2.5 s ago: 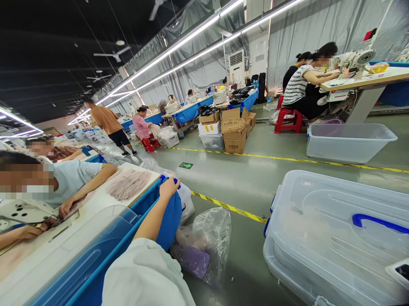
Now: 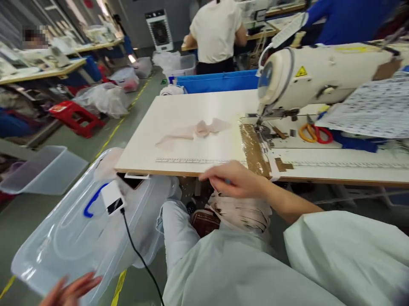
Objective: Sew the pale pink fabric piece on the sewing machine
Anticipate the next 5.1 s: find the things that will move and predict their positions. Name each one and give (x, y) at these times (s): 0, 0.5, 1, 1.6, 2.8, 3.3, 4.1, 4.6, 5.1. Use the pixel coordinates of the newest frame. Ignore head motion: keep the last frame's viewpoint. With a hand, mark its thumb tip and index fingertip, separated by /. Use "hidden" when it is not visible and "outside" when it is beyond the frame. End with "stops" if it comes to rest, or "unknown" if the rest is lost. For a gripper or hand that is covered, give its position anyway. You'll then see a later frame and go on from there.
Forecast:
pale pink fabric piece: (197, 131) (197, 131) (197, 131) (204, 129) (199, 152) (205, 149) (227, 142) (294, 273) (295, 243)
wooden-handled awl: (279, 133) (279, 133) (279, 133) (279, 133) (301, 159) (255, 183) (266, 196) (356, 260) (350, 250)
right hand: (213, 178)/(200, 178) (264, 206)/(258, 203) (272, 206)/(270, 207) (299, 186)/(287, 178) (297, 160)/(295, 157) (244, 179)/(237, 170) (253, 190)/(242, 190) (340, 248)/(305, 227) (349, 244)/(304, 232)

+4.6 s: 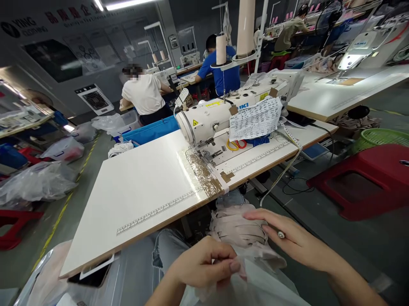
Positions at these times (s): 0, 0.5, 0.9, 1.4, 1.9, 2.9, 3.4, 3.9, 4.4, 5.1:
pale pink fabric piece: (249, 272) (254, 240) (213, 207) (204, 185) (204, 186) (213, 184) (211, 182) (212, 181) (213, 181) (213, 178)
wooden-handled awl: (276, 231) (275, 224) (251, 203) (246, 192) (246, 205) (259, 208) (255, 204) (251, 198) (255, 203) (252, 200)
left hand: (239, 267)/(238, 284) (234, 238)/(220, 251) (215, 206)/(206, 217) (193, 171)/(190, 176) (195, 173)/(195, 164) (205, 170)/(201, 159) (204, 165)/(202, 159) (204, 167)/(202, 159) (204, 167)/(202, 159) (206, 168)/(206, 162)
right hand: (259, 231)/(245, 225) (259, 225)/(245, 231) (236, 204)/(226, 216) (234, 190)/(229, 196) (236, 200)/(229, 204) (246, 202)/(238, 205) (244, 200)/(236, 203) (241, 194)/(233, 198) (244, 198)/(236, 202) (243, 197)/(234, 195)

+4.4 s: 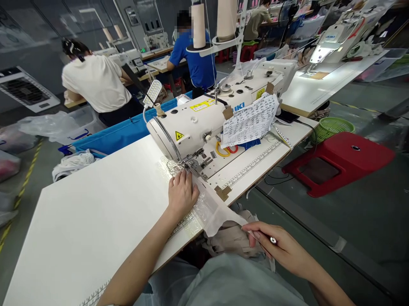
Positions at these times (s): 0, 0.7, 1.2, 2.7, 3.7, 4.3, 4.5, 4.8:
pale pink fabric piece: (211, 209) (210, 206) (205, 197) (193, 181) (202, 195) (202, 198) (204, 197) (205, 195)
wooden-handled awl: (270, 238) (266, 234) (255, 226) (217, 197) (222, 203) (232, 209) (238, 216) (240, 219)
right hand: (255, 232)/(242, 232) (252, 229)/(238, 223) (243, 221)/(232, 216) (210, 198)/(204, 192) (209, 202)/(205, 200) (216, 211)/(210, 211) (223, 214)/(218, 215) (229, 216)/(223, 217)

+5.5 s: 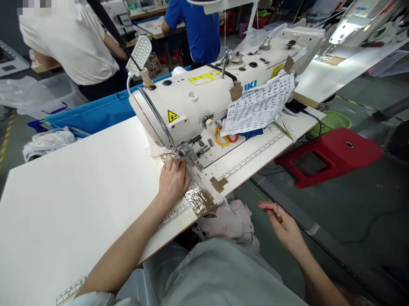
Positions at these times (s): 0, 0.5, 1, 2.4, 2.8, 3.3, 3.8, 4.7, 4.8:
pale pink fabric piece: (199, 180) (201, 181) (202, 220) (188, 176) (186, 174) (188, 178) (213, 195) (213, 217) (214, 216)
wooden-handled awl: (278, 214) (232, 215) (230, 234) (204, 170) (202, 169) (199, 170) (247, 222) (230, 209) (230, 208)
left hand: (186, 171)/(186, 163) (184, 171)/(185, 162) (178, 162)/(182, 163) (178, 162)/(179, 160) (178, 160)/(177, 161) (178, 163)/(182, 162) (182, 171)/(189, 165) (180, 174)/(188, 162) (180, 175)/(189, 163)
right hand: (262, 210)/(256, 211) (232, 217)/(221, 209) (214, 231)/(194, 227) (197, 174)/(191, 166) (197, 174)/(192, 166) (201, 176)/(196, 167) (239, 220)/(229, 220) (224, 211)/(215, 207) (223, 209)/(214, 205)

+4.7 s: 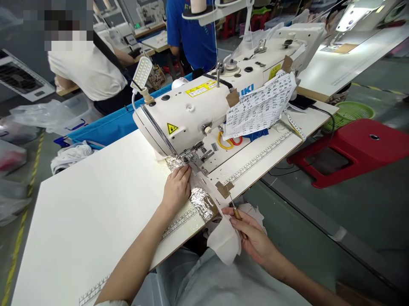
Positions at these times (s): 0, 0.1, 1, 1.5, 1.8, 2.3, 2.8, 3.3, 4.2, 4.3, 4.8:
pale pink fabric piece: (220, 223) (220, 222) (209, 206) (203, 201) (199, 199) (193, 198) (192, 188) (190, 186) stops
wooden-handled awl: (237, 214) (236, 213) (219, 194) (209, 185) (203, 180) (185, 196) (204, 177) (199, 173) stops
left hand: (186, 180)/(193, 168) (186, 181)/(194, 169) (183, 176)/(192, 170) (184, 178)/(192, 171) (185, 176)/(192, 171) (191, 171)/(191, 169) (181, 169)/(185, 168) stops
right hand: (231, 217)/(221, 213) (229, 215)/(220, 211) (217, 195)/(210, 191) (210, 188)/(203, 182) (206, 186)/(201, 181) (193, 201)/(180, 193) (206, 182)/(204, 175) (201, 178)/(198, 173) stops

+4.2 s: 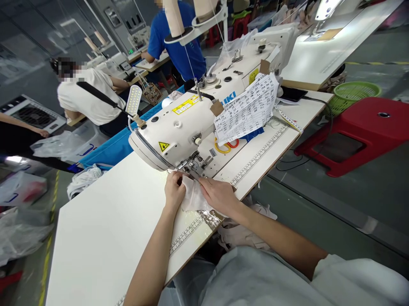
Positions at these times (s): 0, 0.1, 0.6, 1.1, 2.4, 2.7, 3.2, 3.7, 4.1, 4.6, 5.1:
pale pink fabric piece: (195, 196) (195, 195) (193, 194) (206, 207) (210, 205) (210, 206) (206, 202) (199, 198) (202, 195) (199, 187) (181, 179)
wooden-handled awl: (200, 180) (201, 180) (200, 178) (221, 209) (215, 200) (213, 199) (206, 194) (205, 197) (210, 198) (224, 188) (225, 189)
left hand: (185, 178)/(187, 177) (186, 178)/(187, 176) (185, 177)/(185, 177) (185, 186)/(193, 179) (197, 192)/(198, 180) (198, 193)/(199, 181) (195, 191)/(196, 179) (185, 187)/(189, 177) (198, 192)/(198, 180) stops
right hand: (202, 186)/(199, 180) (202, 186)/(199, 180) (203, 186)/(199, 180) (225, 213)/(220, 209) (223, 203)/(214, 196) (220, 202)/(214, 199) (215, 198)/(211, 198) (211, 202)/(209, 198) (215, 202)/(214, 202) (225, 192)/(223, 192) (225, 192)/(223, 192)

